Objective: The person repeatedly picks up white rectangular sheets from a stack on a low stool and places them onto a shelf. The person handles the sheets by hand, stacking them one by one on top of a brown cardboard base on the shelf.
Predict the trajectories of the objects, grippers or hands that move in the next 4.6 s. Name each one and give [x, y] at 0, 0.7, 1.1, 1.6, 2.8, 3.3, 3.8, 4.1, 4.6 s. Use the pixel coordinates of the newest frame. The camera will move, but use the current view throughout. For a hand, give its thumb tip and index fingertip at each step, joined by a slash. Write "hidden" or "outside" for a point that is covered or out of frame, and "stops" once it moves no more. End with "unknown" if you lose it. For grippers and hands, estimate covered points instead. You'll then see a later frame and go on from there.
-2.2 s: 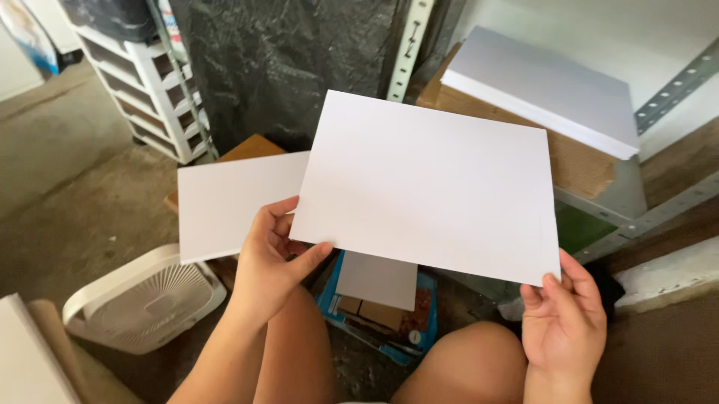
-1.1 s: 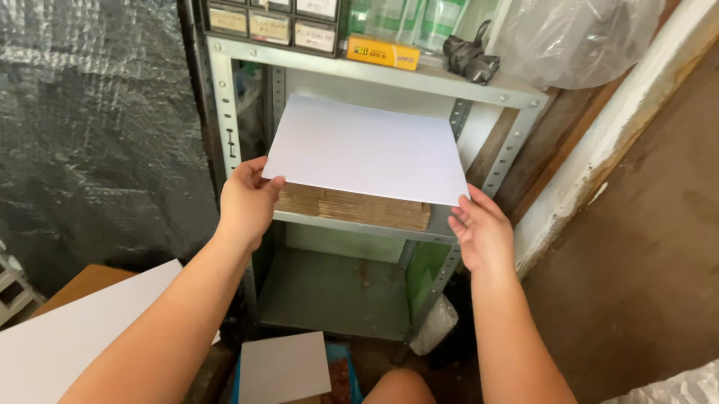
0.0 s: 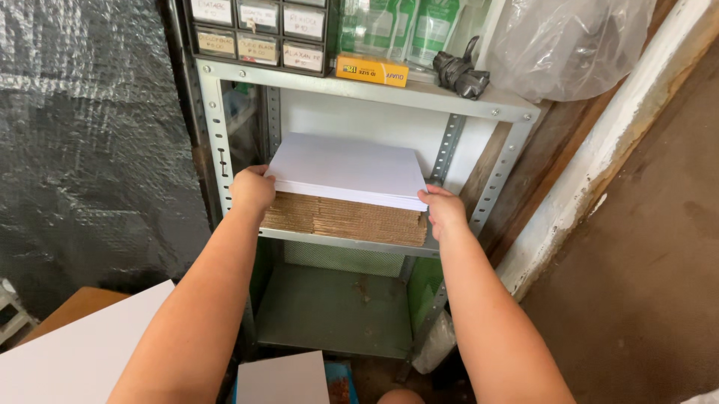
white paper sheet: [348, 164] [349, 164] [349, 164] [351, 164] [265, 182] stops
white paper sheet: [73, 353] [73, 353] [73, 353] [73, 353] [73, 353] [73, 353] [74, 373] stops
left hand: [272, 183]/[266, 175] [273, 182]/[268, 175] [274, 183]/[268, 175] [277, 181]/[270, 175] [137, 357]/[145, 344] outside outside outside outside
right hand: [418, 192]/[429, 186] [416, 194]/[430, 190] [415, 193]/[428, 190] [417, 193]/[428, 191] [302, 249]/[302, 249] [213, 326]/[215, 315] [199, 355]/[217, 331] [209, 351]/[217, 335] [211, 350]/[220, 338]

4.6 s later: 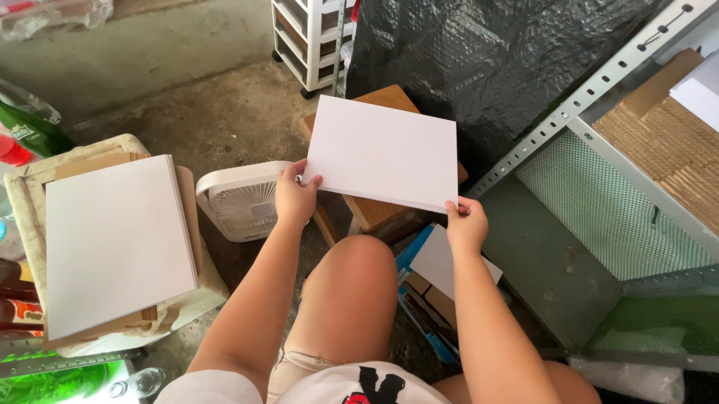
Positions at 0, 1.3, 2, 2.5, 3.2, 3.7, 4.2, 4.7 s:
white paper sheet: [383, 153] [386, 154] [385, 152] [385, 155] [462, 177] [630, 212] outside outside
left hand: [320, 179]/[304, 164] [319, 181]/[305, 171] [314, 173]/[304, 162] [317, 177]/[303, 161] [354, 196]/[341, 170] [471, 222]/[456, 175] [624, 210]/[606, 160] [713, 133]/[700, 98]
right hand: [445, 204]/[456, 201] [447, 207]/[459, 207] [454, 200]/[464, 200] [457, 206]/[464, 197] [541, 276]/[552, 261] outside outside outside

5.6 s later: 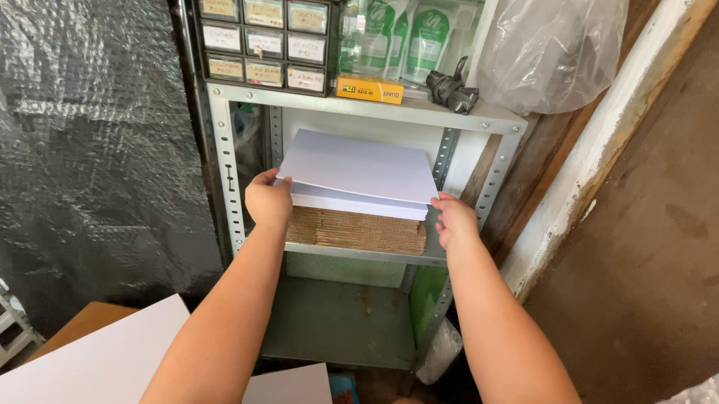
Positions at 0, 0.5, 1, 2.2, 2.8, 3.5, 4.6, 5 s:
white paper sheet: [359, 166] [355, 171] [351, 175] [350, 174] [215, 223] stops
white paper sheet: [90, 359] [90, 359] [90, 359] [90, 359] [90, 359] [90, 359] [69, 392] [71, 392]
left hand: [288, 182]/[278, 177] [284, 186]/[274, 180] [282, 192]/[272, 189] [277, 190]/[266, 187] [211, 311]/[214, 305] outside outside outside
right hand: [430, 201]/[438, 195] [419, 201]/[428, 195] [416, 202]/[424, 198] [418, 203]/[429, 201] [350, 246]/[349, 243] [243, 332]/[241, 328] [216, 367]/[224, 348] [217, 369]/[226, 350]

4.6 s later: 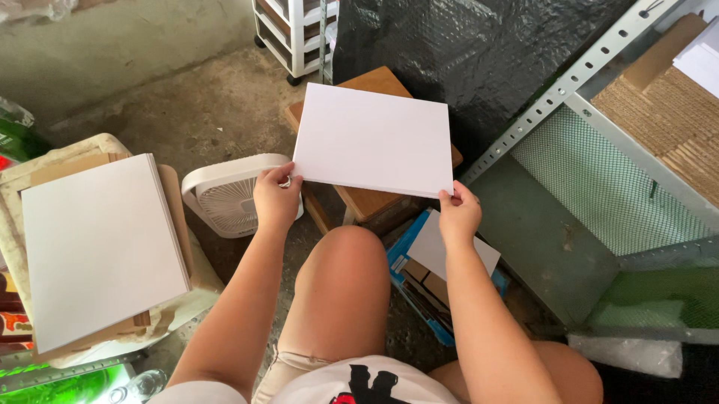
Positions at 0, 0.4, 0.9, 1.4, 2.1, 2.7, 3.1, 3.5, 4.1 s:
white paper sheet: [374, 140] [375, 141] [375, 142] [372, 146] [371, 151] [373, 154] [373, 158] [411, 165] [617, 178]
left hand: [298, 179]/[290, 164] [299, 180]/[290, 165] [299, 183]/[291, 167] [294, 185]/[287, 174] [292, 187]/[283, 171] [292, 181]/[281, 167] [291, 179]/[280, 160] [311, 189]/[298, 163] [419, 204]/[410, 148]
right hand: [441, 194]/[454, 184] [440, 195]/[454, 187] [438, 197]/[450, 190] [437, 203]/[449, 197] [440, 204]/[450, 202] [444, 208]/[452, 198] [447, 215]/[455, 198] [495, 233]/[502, 211] [680, 308]/[700, 274]

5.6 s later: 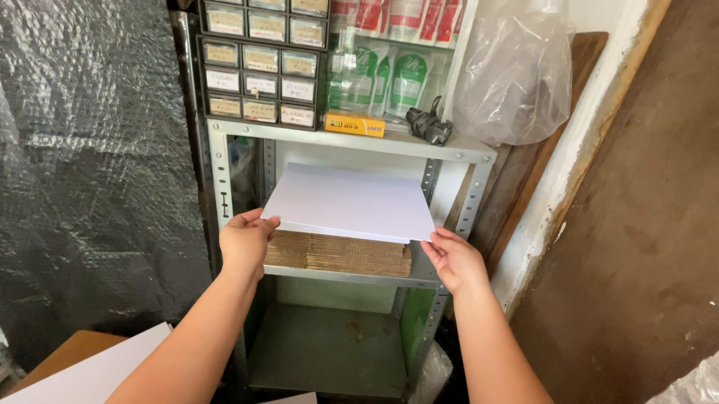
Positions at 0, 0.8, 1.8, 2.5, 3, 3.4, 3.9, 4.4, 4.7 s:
white paper sheet: [351, 202] [347, 195] [337, 203] [337, 204] [339, 202] [341, 202] [332, 197] stops
left hand: [275, 219]/[262, 215] [282, 214]/[274, 209] [274, 217]/[265, 214] [270, 217]/[264, 214] [269, 216]/[264, 214] [268, 215]/[263, 209] [230, 279]/[223, 270] outside outside
right hand: [433, 234]/[435, 228] [414, 225]/[422, 220] [405, 226]/[413, 221] [402, 227]/[404, 222] [404, 229]/[404, 222] [403, 228]/[408, 220] [406, 228]/[399, 228] [313, 288]/[308, 291] [241, 333]/[242, 337]

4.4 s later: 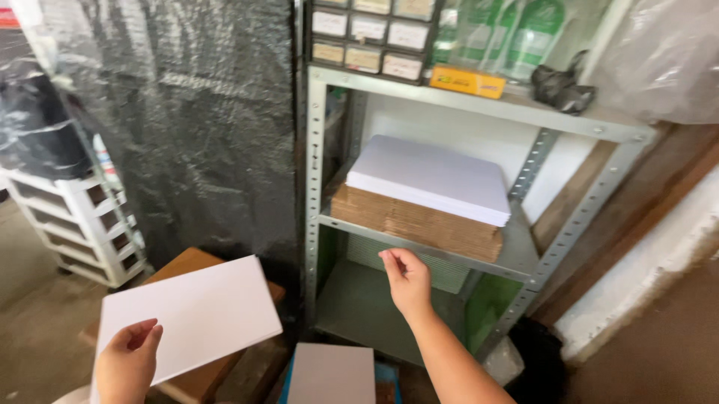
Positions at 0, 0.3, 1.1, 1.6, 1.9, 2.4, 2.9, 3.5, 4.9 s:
white paper sheet: [189, 320] [189, 320] [188, 312] [195, 309] [194, 310] [192, 313] [192, 318] [187, 321] [261, 304]
left hand: [157, 329]/[155, 326] [111, 384]/[108, 376] [108, 386]/[90, 379] [118, 383]/[94, 378] [121, 386]/[99, 383] [118, 391]/[100, 387] [108, 396]/[96, 391] [87, 402]/[79, 391] [144, 373]/[135, 367]
right hand: [386, 254]/[381, 256] [315, 281]/[315, 285] [278, 326]/[286, 310] [281, 326]/[287, 313] [280, 328]/[287, 315] [278, 329]/[282, 321] [280, 330]/[283, 326] [276, 332]/[283, 322] [375, 344]/[374, 320]

